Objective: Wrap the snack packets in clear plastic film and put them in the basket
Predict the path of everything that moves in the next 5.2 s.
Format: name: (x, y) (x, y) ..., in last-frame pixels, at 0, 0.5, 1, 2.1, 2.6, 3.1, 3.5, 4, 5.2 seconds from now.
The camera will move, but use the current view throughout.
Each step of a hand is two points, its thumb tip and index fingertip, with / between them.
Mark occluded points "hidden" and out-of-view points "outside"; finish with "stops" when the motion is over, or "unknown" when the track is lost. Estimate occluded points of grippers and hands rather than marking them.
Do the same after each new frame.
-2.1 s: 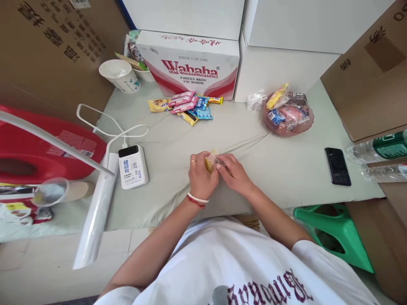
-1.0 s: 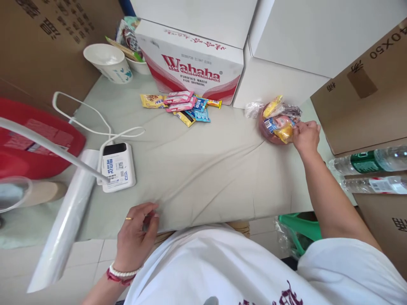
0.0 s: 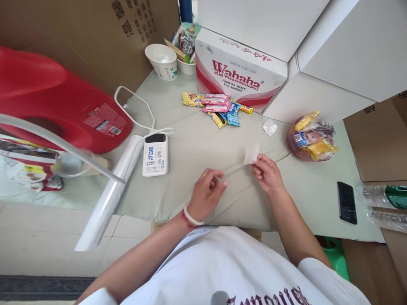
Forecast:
clear plastic film sheet: (251, 154) (242, 182) (194, 186) (195, 187) (196, 184) (189, 182) (189, 180) (186, 181) (185, 181)
white paper cup with teal print: (163, 62) (163, 62) (163, 62) (279, 102) (279, 101) (290, 129) (375, 131) (350, 124) (350, 124)
white tub of assorted snacks: (186, 58) (186, 58) (186, 58) (186, 58) (186, 58) (186, 58) (186, 58) (186, 58) (172, 71)
left hand: (226, 182)/(225, 179) (229, 186)/(223, 189) (180, 200)/(184, 203) (183, 198)/(185, 202) (182, 199)/(184, 202) (180, 198)/(181, 199) (181, 197)/(180, 198) (179, 196)/(177, 196) (177, 199)/(181, 199)
right hand: (252, 161)/(254, 162) (260, 176)/(261, 177) (183, 95)/(179, 89) (276, 117)/(283, 119) (279, 117)/(286, 117) (302, 143)/(298, 141) (357, 152)/(357, 146) (377, 98)/(382, 91) (175, 84)/(173, 89)

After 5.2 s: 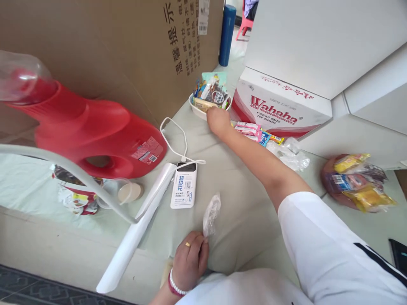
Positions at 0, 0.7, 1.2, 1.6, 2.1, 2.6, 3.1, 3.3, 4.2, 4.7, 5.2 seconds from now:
clear plastic film sheet: (211, 215) (231, 210) (271, 222) (275, 233) (283, 240) (274, 242) (286, 237) (280, 242) (291, 252) (278, 232) (275, 230)
white tub of assorted snacks: (209, 102) (229, 141) stops
left hand: (203, 239)/(208, 241) (223, 220)/(216, 219) (255, 238)/(245, 230) (271, 242)/(266, 239) (257, 237)/(248, 235) (266, 243)/(254, 233) (281, 239)/(273, 232) (274, 227)/(269, 226) (297, 269)/(276, 267) (265, 230)/(253, 248) (280, 255)/(269, 253)
right hand: (210, 113)/(206, 116) (273, 182)/(270, 181) (277, 235)/(273, 233) (277, 252)/(269, 244) (287, 246)/(283, 245) (306, 248)/(299, 243) (306, 251)/(302, 244) (315, 257)/(309, 250) (307, 250)/(297, 247) (294, 245)/(291, 239) (283, 235)/(285, 233)

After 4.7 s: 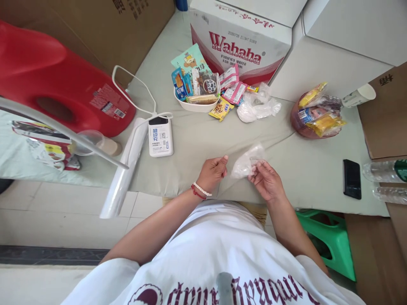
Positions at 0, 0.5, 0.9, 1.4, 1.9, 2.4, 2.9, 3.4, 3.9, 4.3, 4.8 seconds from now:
clear plastic film sheet: (247, 162) (244, 159) (247, 159) (246, 153) (238, 167) (234, 165) (240, 169) (234, 164) (235, 158) stops
left hand: (230, 155)/(225, 174) (243, 169)/(238, 175) (226, 163)/(221, 168) (252, 175)/(244, 171) (216, 163)/(209, 168) (211, 188)/(215, 189) (227, 158)/(227, 163) (204, 139)/(201, 141) (223, 157)/(224, 144) stops
right hand: (257, 164)/(258, 164) (250, 161)/(254, 162) (263, 166)/(264, 163) (255, 166)/(255, 170) (261, 181)/(262, 180) (245, 152)/(246, 155) (255, 149)/(255, 154) (269, 150)/(266, 156) (265, 121)/(263, 117) (227, 89)/(228, 77) (234, 96)/(237, 79)

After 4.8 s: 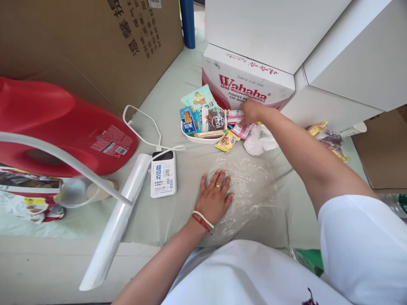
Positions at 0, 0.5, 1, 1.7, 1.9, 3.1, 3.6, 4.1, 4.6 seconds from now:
clear plastic film sheet: (245, 193) (245, 193) (245, 193) (245, 193) (245, 193) (236, 171) (236, 170) (231, 179) (240, 181)
bunch of pink snack packets: (238, 124) (241, 128) (243, 179) (229, 182) (237, 184) (240, 179) (241, 179) (237, 182) (235, 182)
left hand: (232, 193)/(230, 178) (232, 192)/(230, 176) (227, 186)/(224, 169) (213, 189)/(210, 170) (212, 201)/(222, 192) (217, 184)/(230, 177) (220, 183)/(232, 177) (222, 183)/(233, 178) (220, 172)/(219, 173)
right hand: (240, 127)/(242, 111) (247, 132)/(235, 121) (251, 191)/(247, 175) (235, 194)/(230, 172) (244, 205)/(239, 178) (236, 154)/(233, 149) (234, 156)/(233, 147) (242, 179)/(235, 176) (244, 191)/(231, 186)

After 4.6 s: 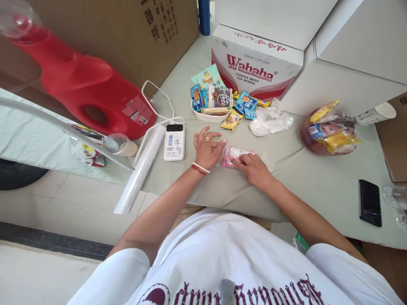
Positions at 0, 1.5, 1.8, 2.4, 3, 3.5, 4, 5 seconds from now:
clear plastic film sheet: (240, 158) (235, 153) (248, 157) (334, 126) (362, 125) (393, 124) stops
bunch of pink snack packets: (235, 158) (234, 154) (246, 157) (334, 126) (361, 125) (393, 124) stops
translucent reddish basket: (328, 136) (328, 136) (328, 136) (328, 136) (325, 135) (339, 142) (358, 148) (370, 136)
left hand: (221, 145)/(220, 147) (231, 155)/(227, 142) (242, 164)/(237, 150) (209, 176)/(207, 173) (205, 180)/(207, 180) (207, 180)/(208, 180) (208, 181)/(210, 180) (210, 181)/(213, 181)
right hand: (243, 166)/(231, 161) (235, 161)/(233, 158) (242, 166)/(245, 153) (355, 111)/(359, 119) (321, 123)/(327, 114) (327, 158)/(328, 159) (402, 171)/(396, 162) (385, 159)/(378, 155)

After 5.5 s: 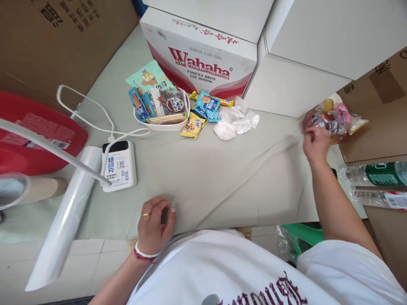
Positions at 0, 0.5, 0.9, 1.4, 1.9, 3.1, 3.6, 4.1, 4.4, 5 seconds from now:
clear plastic film sheet: hidden (261, 122) (221, 178) (218, 186) (209, 189) (217, 190) (228, 191) (223, 196) (210, 194) (200, 182)
left hand: (171, 210)/(171, 204) (162, 217)/(166, 214) (220, 185)/(219, 183) (211, 189)/(210, 191) (212, 194)/(208, 196) (196, 196)/(190, 196) (217, 189)/(214, 195) (201, 191)/(201, 193) (190, 184)/(187, 189) (180, 167)/(173, 173)
right hand: (307, 137)/(302, 131) (259, 124)/(258, 127) (219, 184)/(225, 183) (218, 189)/(224, 189) (222, 192)/(228, 191) (240, 187)/(243, 188) (240, 187)/(244, 187) (246, 187)/(248, 186) (226, 193)/(226, 175) (209, 194)/(213, 180)

